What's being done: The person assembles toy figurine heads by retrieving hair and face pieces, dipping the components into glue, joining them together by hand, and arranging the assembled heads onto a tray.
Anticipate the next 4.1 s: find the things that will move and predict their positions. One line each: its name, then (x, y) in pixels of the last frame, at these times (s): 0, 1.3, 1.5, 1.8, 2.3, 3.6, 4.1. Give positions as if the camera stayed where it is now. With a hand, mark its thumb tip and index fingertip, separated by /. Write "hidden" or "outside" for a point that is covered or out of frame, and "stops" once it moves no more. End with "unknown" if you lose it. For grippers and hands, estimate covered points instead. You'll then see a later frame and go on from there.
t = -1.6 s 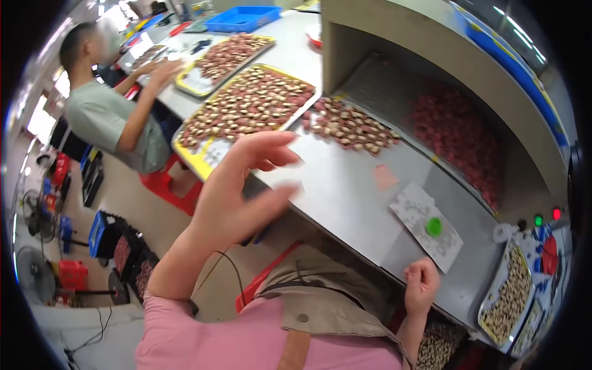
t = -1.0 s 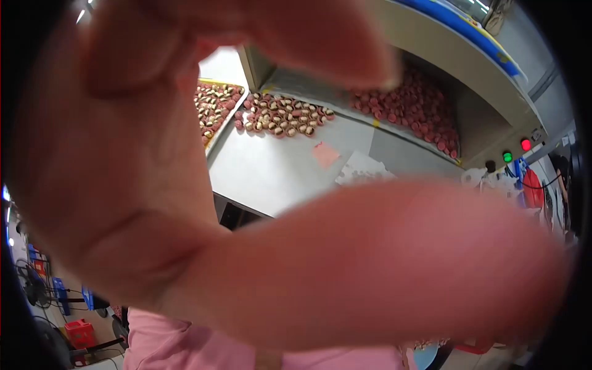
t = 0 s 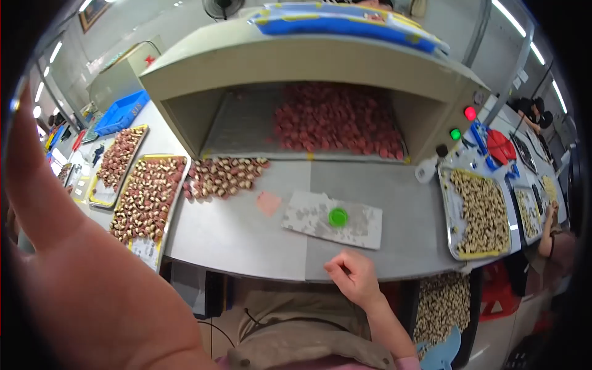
white plastic glue bottle: (426, 170) (426, 170) (428, 168) (422, 169) (386, 223) (354, 213) (354, 210)
right hand: (326, 266)/(334, 270) (431, 196)/(444, 186) (426, 180)/(441, 169) (417, 175)/(426, 170) (382, 235)/(389, 219) (358, 223)/(369, 210) (361, 219)/(371, 204)

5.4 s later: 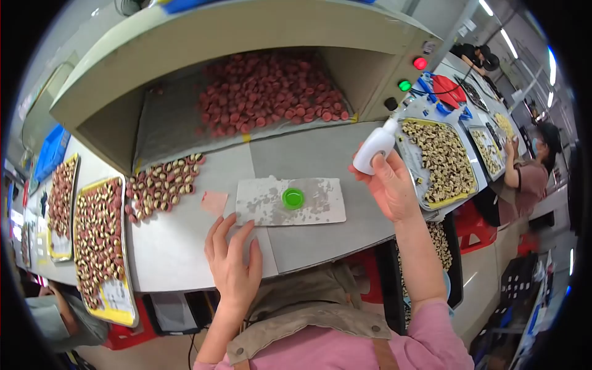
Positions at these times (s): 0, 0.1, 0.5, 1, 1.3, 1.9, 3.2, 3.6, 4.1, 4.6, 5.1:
white plastic glue bottle: (375, 149) (384, 141) (441, 111) (478, 86) (440, 97) (444, 110) hidden hidden hidden hidden hidden
glue-stained white card: (290, 202) (290, 202) (290, 202) (290, 202) (290, 202) (290, 202) (284, 200) (275, 203) stops
pink toy hair piece: hidden hidden hidden hidden hidden hidden hidden hidden hidden (224, 119) (249, 169)
left hand: (249, 245)/(249, 226) (251, 244)/(251, 227) (254, 247)/(255, 229) (256, 247)/(257, 230) (258, 246)/(257, 229) (269, 238)/(258, 215) (246, 225)/(242, 211) (234, 224)/(228, 211) (245, 136)/(244, 134) (235, 128)/(231, 123) (265, 248)/(270, 229)
right hand: (379, 157)/(364, 145) (392, 150)/(375, 135) (447, 111)/(433, 98) (478, 86)/(470, 79) (435, 98)/(443, 97) (438, 112)/(448, 108) (448, 154)/(449, 154) (446, 154)/(445, 150) (360, 198)/(361, 192) (362, 198)/(363, 185) (352, 204)/(354, 192)

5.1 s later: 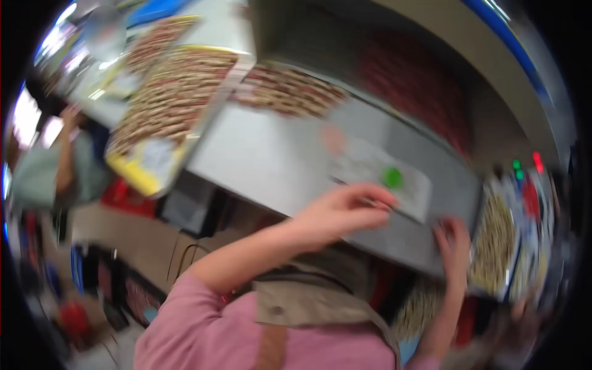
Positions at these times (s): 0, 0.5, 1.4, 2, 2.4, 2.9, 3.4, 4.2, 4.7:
pink toy hair piece: (395, 140) (392, 217) (391, 205) (381, 196) (380, 187) (382, 190) (385, 193) (386, 196) (393, 214)
cream and brown toy face piece: hidden (442, 226) (438, 230) (434, 229) (408, 184) (396, 179) (400, 192) (391, 195) (396, 215)
left hand: (382, 215)/(390, 202) (386, 206)/(397, 203) (384, 202)/(394, 191) (371, 191)/(382, 178) (370, 186)/(378, 173) (377, 192)/(383, 177) (377, 189)/(387, 183) (379, 193)/(389, 187) (388, 205)/(395, 186)
right hand: (437, 229)/(444, 222) (440, 237)/(447, 222) (430, 230)/(442, 230) (437, 235)/(440, 230) (413, 191)/(417, 182) (403, 186)/(404, 178) (402, 200)/(402, 185) (390, 205)/(397, 190) (385, 222)/(398, 198)

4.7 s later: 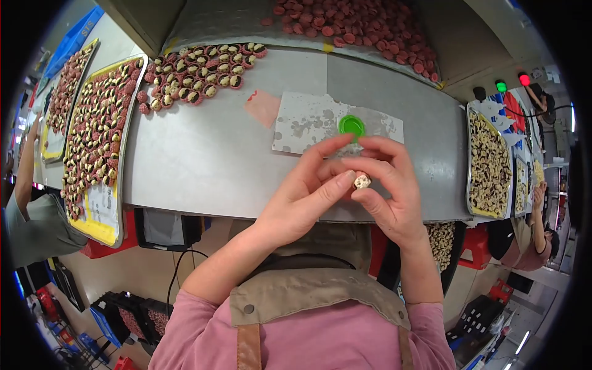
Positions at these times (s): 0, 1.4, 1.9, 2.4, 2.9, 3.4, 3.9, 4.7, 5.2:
pink toy hair piece: (358, 180) (370, 193) (368, 190) (91, 186) hidden hidden hidden hidden hidden
cream and brown toy face piece: (362, 181) (370, 191) (369, 188) (90, 186) hidden hidden hidden hidden hidden
left hand: (346, 173)/(351, 141) (369, 180)/(369, 162) (368, 185)/(372, 167) (94, 188)/(88, 174) (81, 189)/(66, 187) (244, 252)/(239, 242) (262, 264)/(260, 255) (366, 72)/(364, 58) (341, 45)/(339, 37)
right hand: (349, 194)/(359, 158) (374, 199)/(379, 186) (368, 199)/(372, 182) (364, 211)/(367, 172) (356, 211)/(359, 187) (364, 217)/(365, 211) (363, 229)/(364, 220) (446, 204)/(443, 202) (481, 140)/(481, 131)

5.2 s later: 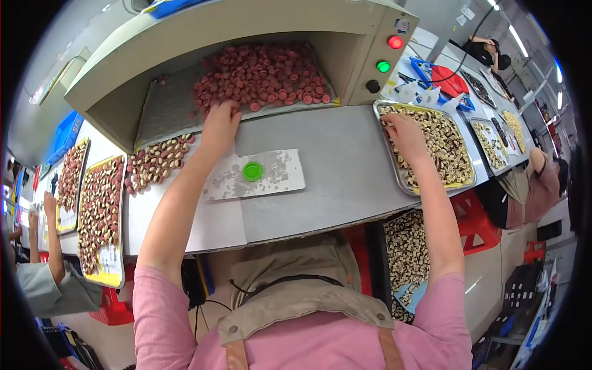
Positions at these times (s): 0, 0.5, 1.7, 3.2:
pink toy hair piece: (235, 108) (215, 145) (248, 193) hidden
cream and brown toy face piece: (386, 123) (360, 150) (353, 175) hidden
left hand: (238, 114)/(236, 108) (212, 151)/(214, 141) (239, 199)/(254, 187) unknown
right hand: (391, 125)/(387, 117) (364, 156)/(360, 145) (356, 178)/(355, 167) unknown

